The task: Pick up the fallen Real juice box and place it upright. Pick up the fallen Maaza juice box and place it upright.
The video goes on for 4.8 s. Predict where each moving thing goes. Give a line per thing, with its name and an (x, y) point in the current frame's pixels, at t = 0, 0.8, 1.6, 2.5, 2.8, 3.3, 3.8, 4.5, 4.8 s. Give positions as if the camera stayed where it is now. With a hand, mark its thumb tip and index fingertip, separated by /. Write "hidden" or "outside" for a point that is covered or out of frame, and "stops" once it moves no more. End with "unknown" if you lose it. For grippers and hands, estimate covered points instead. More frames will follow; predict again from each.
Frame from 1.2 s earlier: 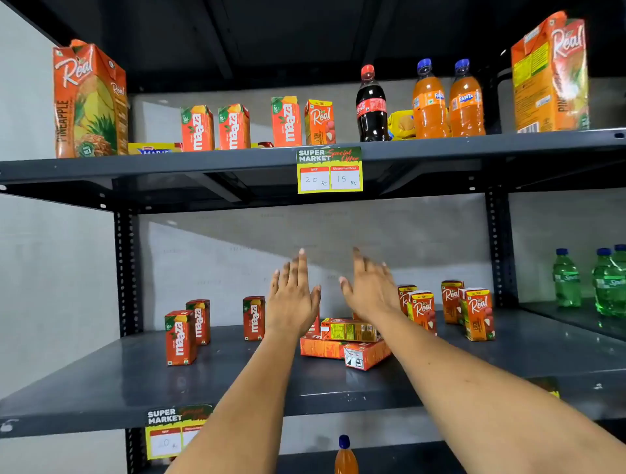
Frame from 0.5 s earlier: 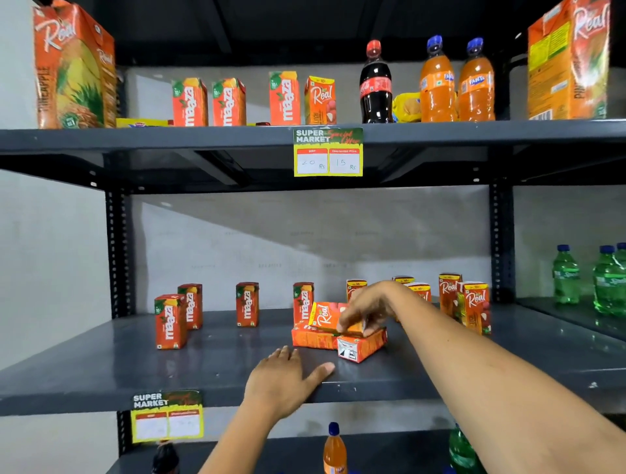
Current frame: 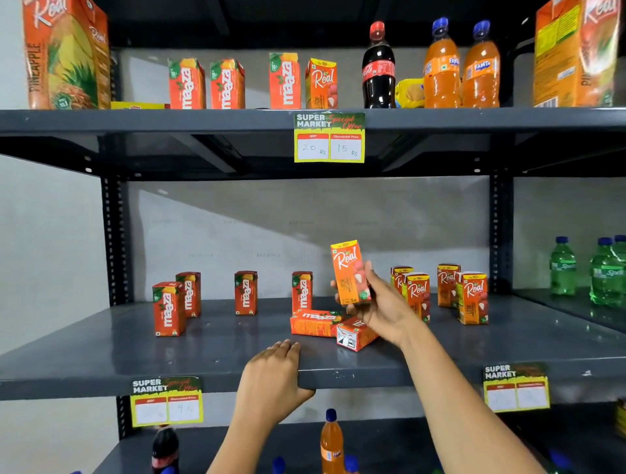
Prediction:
small Real juice box: (349, 273) (371, 268) (363, 299) stops
small Maaza juice box: (357, 332) (357, 332) (357, 332) (318, 292) (319, 294) (243, 293) (239, 306) stops
small Maaza juice box: (315, 323) (315, 323) (315, 323) (315, 323) (315, 323) (315, 323) (315, 323) (306, 319) (321, 301)
left hand: (315, 383)/(299, 341) (317, 381)/(300, 337) (315, 382)/(299, 341) (312, 380)/(297, 342) (308, 384)/(297, 337) (257, 377)/(251, 340) (260, 383)/(252, 347) (299, 383)/(288, 336) (302, 382)/(289, 337)
right hand: (364, 264)/(343, 270) (378, 264)/(377, 260) (368, 298)/(402, 291) (314, 324)/(336, 259) (316, 325)/(336, 259) (245, 320)/(250, 263) (262, 317)/(242, 275) (314, 331)/(330, 315) (331, 277)/(328, 282)

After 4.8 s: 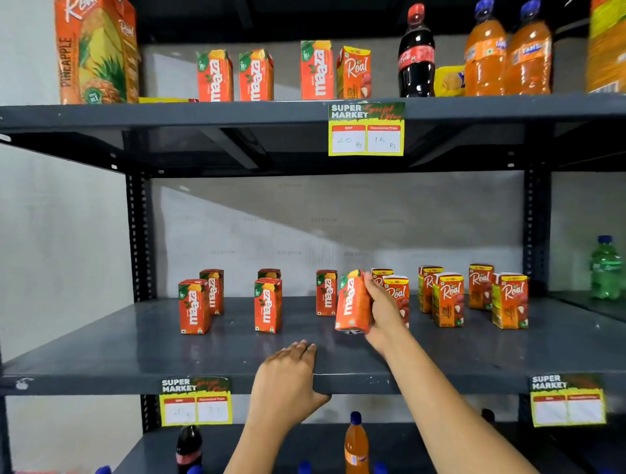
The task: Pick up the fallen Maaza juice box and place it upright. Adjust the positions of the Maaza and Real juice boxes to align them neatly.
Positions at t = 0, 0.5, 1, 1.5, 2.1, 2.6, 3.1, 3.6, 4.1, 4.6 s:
small Maaza juice box: (353, 302) (355, 305) (336, 299) (330, 304) (330, 301) (328, 302) stops
left hand: (331, 386)/(316, 338) (329, 385)/(316, 339) (330, 387)/(317, 336) (329, 339)/(304, 343) (278, 324)/(247, 319) (278, 325)/(246, 319) (278, 325)/(246, 319) (281, 327)/(240, 319) (405, 337)/(375, 326) (409, 324)/(369, 313)
right hand: (360, 277)/(356, 282) (362, 270)/(329, 282) (343, 273)/(337, 277) (327, 312)/(352, 303) (314, 324)/(343, 313) (313, 325)/(342, 313) (312, 326)/(341, 314) (313, 331)/(346, 317) (426, 320)/(448, 317) (432, 323)/(465, 299)

